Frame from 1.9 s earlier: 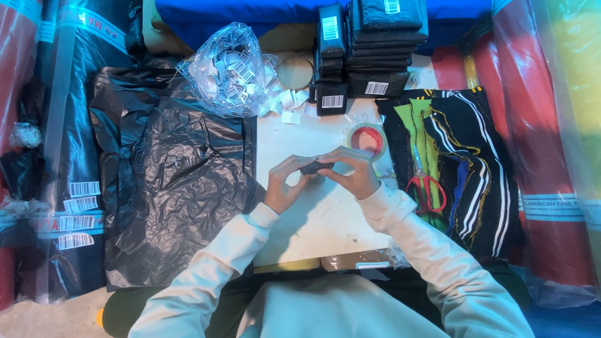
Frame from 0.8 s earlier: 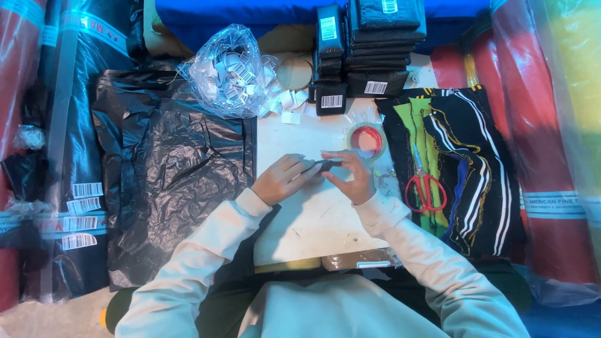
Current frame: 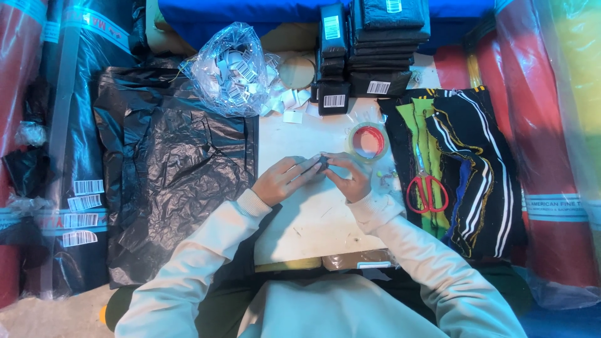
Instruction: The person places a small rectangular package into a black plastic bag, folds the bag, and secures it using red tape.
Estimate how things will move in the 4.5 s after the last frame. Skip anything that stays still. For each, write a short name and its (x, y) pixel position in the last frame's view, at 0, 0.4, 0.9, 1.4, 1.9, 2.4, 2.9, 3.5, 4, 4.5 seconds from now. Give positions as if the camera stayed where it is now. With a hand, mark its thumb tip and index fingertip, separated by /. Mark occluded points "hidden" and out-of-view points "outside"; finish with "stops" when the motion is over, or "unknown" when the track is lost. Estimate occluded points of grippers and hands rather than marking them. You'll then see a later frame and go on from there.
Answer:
left hand: (312, 172)/(319, 167) (312, 172)/(316, 167) (314, 175)/(308, 177) (309, 178)/(303, 181) (307, 168)/(305, 161) (315, 172)/(311, 151) (304, 162)/(311, 148) (299, 173)/(300, 169) (295, 176)/(297, 165) (294, 173)/(291, 165)
right hand: (320, 168)/(328, 161) (320, 168)/(324, 161) (320, 166)/(324, 157) (322, 169)/(314, 162) (316, 165)/(315, 161) (315, 165)/(314, 161) (317, 162)/(315, 158) (313, 165)/(323, 154) (314, 177)/(308, 153) (307, 183)/(300, 171)

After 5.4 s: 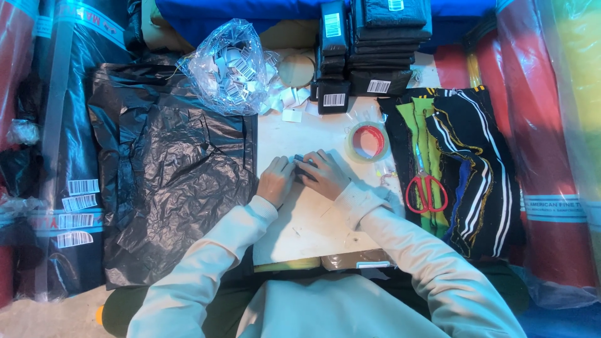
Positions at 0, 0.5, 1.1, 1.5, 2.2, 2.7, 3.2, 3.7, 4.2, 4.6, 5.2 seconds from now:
small black plastic-wrapped package: (308, 170) (309, 172) (316, 174) (317, 173) (318, 175) stops
red-handled scissors: (424, 180) (424, 180) (424, 180) (424, 180) (424, 180) (422, 180) (429, 165) (431, 152) (417, 144) stops
left hand: (294, 170)/(292, 171) (296, 186)/(292, 181) (296, 171)/(302, 163) (297, 172)/(301, 164) (297, 175)/(301, 164) stops
right hand: (300, 173)/(295, 164) (303, 184)/(296, 165) (306, 181)/(305, 170) (306, 181)/(305, 170) (306, 182)/(304, 170) (406, 192)/(412, 182) (426, 180)/(437, 166) (424, 158)/(427, 158) (412, 147)/(412, 144) (409, 146)/(411, 144) (407, 148)/(412, 144)

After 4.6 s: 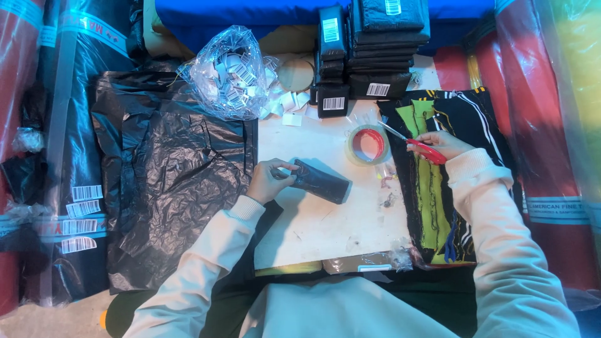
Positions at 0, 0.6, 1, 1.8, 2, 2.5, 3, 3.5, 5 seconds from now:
right hand: (409, 148)/(411, 147) (407, 151)/(412, 146) (416, 163)/(424, 148) (384, 137)/(385, 130) (385, 136)/(386, 133) (360, 148)/(359, 148) (309, 171)/(311, 171) (307, 170)/(313, 172) (304, 174)/(309, 171)

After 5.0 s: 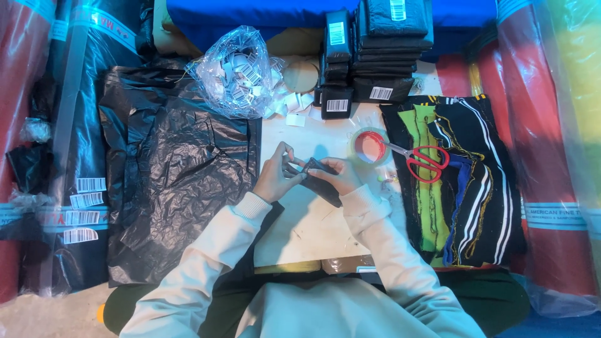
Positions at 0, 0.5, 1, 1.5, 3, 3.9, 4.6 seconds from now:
small black plastic-wrapped package: (322, 182) (322, 177) (321, 181) (321, 165) (321, 169) (318, 153) (312, 170)
left hand: (302, 176)/(293, 158) (305, 177)/(295, 153) (306, 173)/(294, 152) (313, 167)/(312, 152) (316, 160)/(309, 164) (319, 151)/(299, 125) (298, 174)/(303, 153)
right hand: (307, 173)/(312, 170) (317, 158)/(319, 161) (311, 168)/(316, 162) (314, 166)/(321, 152) (328, 167)/(329, 154) (324, 176)/(324, 177) (325, 180)/(326, 157)

